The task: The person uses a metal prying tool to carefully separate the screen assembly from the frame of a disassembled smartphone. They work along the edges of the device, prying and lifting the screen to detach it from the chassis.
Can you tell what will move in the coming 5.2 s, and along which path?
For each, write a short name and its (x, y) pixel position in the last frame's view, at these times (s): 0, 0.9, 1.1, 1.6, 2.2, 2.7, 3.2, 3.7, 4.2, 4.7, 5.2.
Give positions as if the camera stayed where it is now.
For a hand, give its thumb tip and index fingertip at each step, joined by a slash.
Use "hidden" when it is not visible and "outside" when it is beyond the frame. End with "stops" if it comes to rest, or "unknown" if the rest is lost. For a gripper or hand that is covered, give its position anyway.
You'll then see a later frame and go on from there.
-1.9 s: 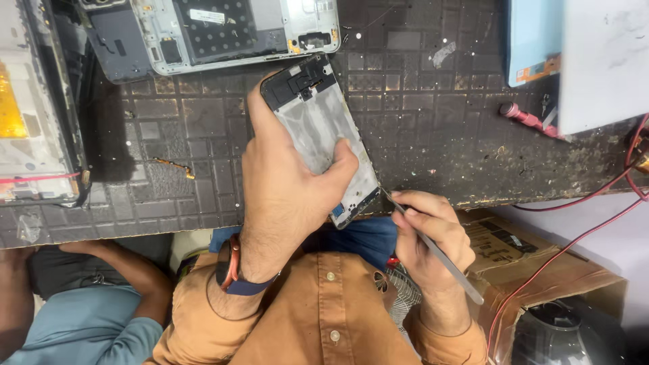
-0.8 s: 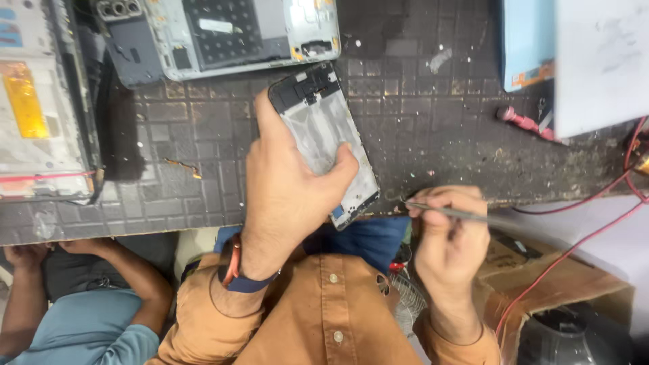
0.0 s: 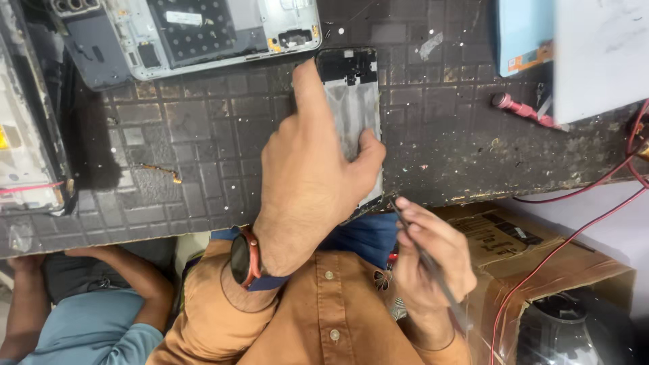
gray and black phone screen assembly: (350, 130) (342, 129) (342, 129) (342, 128) (339, 137) stops
metal prying tool: (431, 266) (412, 268) (402, 275) (402, 275) (406, 272) (404, 272) (396, 269) (394, 273) (397, 251) (409, 218) (439, 139)
left hand: (366, 134)/(304, 58) (359, 137)/(300, 59) (359, 139)/(294, 58) (358, 137)/(295, 58) (356, 136)/(300, 60) (354, 136)/(302, 62) stops
right hand: (405, 223)/(417, 225) (388, 220)/(400, 229) (383, 221)/(389, 230) (387, 224)/(387, 233) (385, 224)/(395, 234) (386, 222)/(393, 232) (388, 221)/(385, 227) (391, 219)/(382, 225) (393, 202)/(382, 203) (389, 181)/(386, 182) (391, 133)/(392, 127)

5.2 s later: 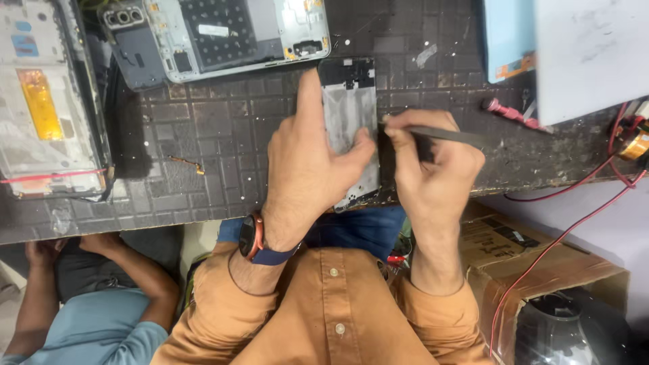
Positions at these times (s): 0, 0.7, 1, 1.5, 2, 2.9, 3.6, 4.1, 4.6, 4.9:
gray and black phone screen assembly: (349, 133) (352, 120) (373, 132) (340, 177) (324, 170) stops
metal prying tool: (438, 133) (501, 177) (522, 115) (469, 94) (469, 199) (431, 196) (472, 152) (453, 181) stops
left hand: (360, 136)/(313, 65) (372, 128)/(285, 48) (372, 162)/(339, 96) (394, 238)/(333, 92) (374, 196)/(352, 128) (366, 191)/(345, 130) stops
right hand: (396, 129)/(396, 123) (473, 183)/(444, 178) (493, 124)/(464, 126) (456, 110)/(425, 122) (419, 171)/(440, 166) (404, 183)/(416, 179) (421, 156)/(421, 150) (406, 170)/(412, 167) (402, 168)/(411, 167) (401, 168)/(409, 165)

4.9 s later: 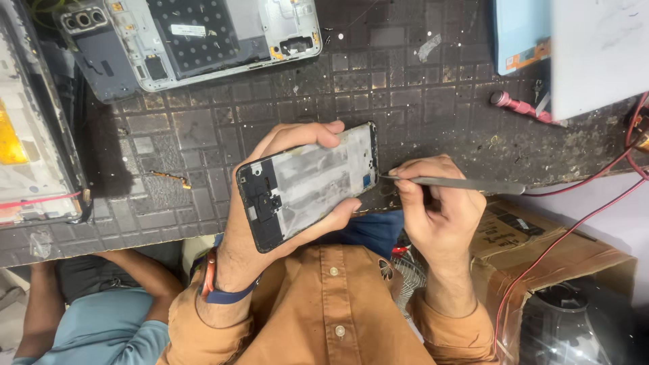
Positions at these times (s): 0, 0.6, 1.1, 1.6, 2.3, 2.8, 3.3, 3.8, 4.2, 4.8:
gray and black phone screen assembly: (308, 186) (308, 185) (309, 185) (309, 184) (316, 191) (318, 194) (317, 195) (346, 206) (337, 154) (336, 157)
metal prying tool: (452, 182) (450, 179) (453, 181) (448, 184) (463, 185) (454, 191) (454, 189) (488, 164) (476, 142) (480, 177)
left hand: (356, 207)/(333, 142) (357, 206)/(334, 140) (356, 206)/(333, 141) (356, 204)/(334, 139) (361, 199)/(341, 154) (361, 202)/(343, 161) (362, 202)/(342, 161) (382, 235)/(371, 149) (339, 164)/(302, 142) (331, 158)/(294, 139)
right hand: (396, 171)/(405, 168) (397, 172)/(405, 170) (397, 171)/(405, 169) (397, 175)/(402, 172) (406, 182)/(410, 175) (399, 181)/(402, 177) (394, 179)/(401, 175) (442, 170)/(434, 174) (433, 148)/(417, 140) (445, 165)/(450, 162)

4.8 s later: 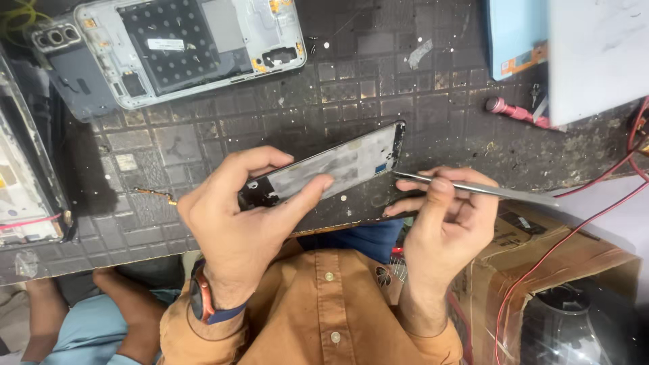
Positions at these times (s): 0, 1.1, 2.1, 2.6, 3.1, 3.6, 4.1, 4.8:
gray and black phone screen assembly: (324, 171) (330, 160) (338, 165) stops
metal prying tool: (475, 188) (385, 171) (492, 178) (483, 177) (482, 188) (473, 180) (483, 188) (480, 188)
left hand: (319, 172)/(280, 154) (331, 206)/(322, 186) (326, 185)/(299, 150) (325, 183)/(307, 150) (325, 184)/(311, 154) (325, 181)/(318, 145) stops
right hand: (438, 175)/(443, 172) (371, 176)/(370, 166) (456, 165)/(459, 163) (446, 166)/(443, 165) (445, 174)/(444, 172) (432, 172)/(430, 170) (434, 165)/(433, 164) (433, 172)/(433, 172)

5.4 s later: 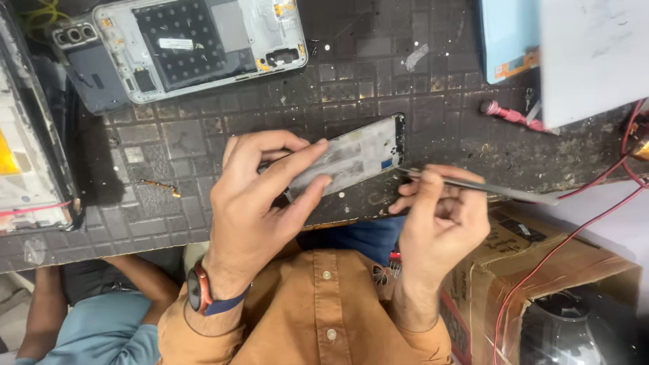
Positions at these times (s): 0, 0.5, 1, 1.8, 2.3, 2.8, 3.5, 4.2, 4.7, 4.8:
metal prying tool: (477, 186) (423, 197) (464, 189) (385, 208) (441, 204) (476, 194) (463, 181) (476, 191) (458, 177) (452, 177)
right hand: (426, 174)/(428, 171) (389, 182)/(390, 178) (403, 180)/(401, 177) (342, 195)/(345, 187) (379, 194)/(378, 187) (438, 177)/(445, 173) (415, 172)/(419, 169) (447, 175)/(452, 175) (424, 167)/(425, 168) (419, 173)/(421, 171)

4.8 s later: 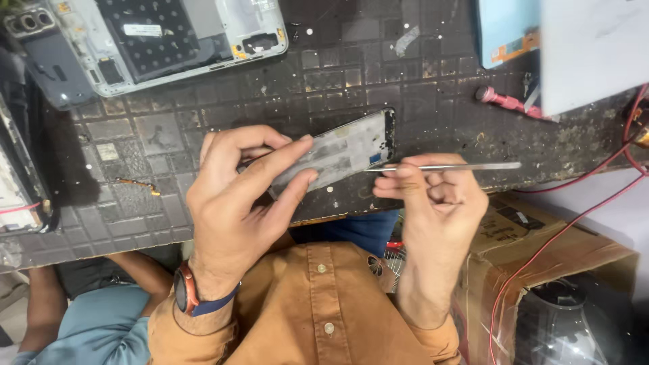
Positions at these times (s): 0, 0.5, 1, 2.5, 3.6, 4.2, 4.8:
metal prying tool: (442, 167) (446, 177) (422, 179) (417, 193) (422, 198) (424, 201) (431, 196)
right hand: (408, 164)/(410, 162) (405, 168)/(410, 166) (386, 170)/(391, 166) (375, 183)/(381, 177) (371, 184)/(377, 179) (371, 183)/(377, 178) (392, 177)/(396, 171)

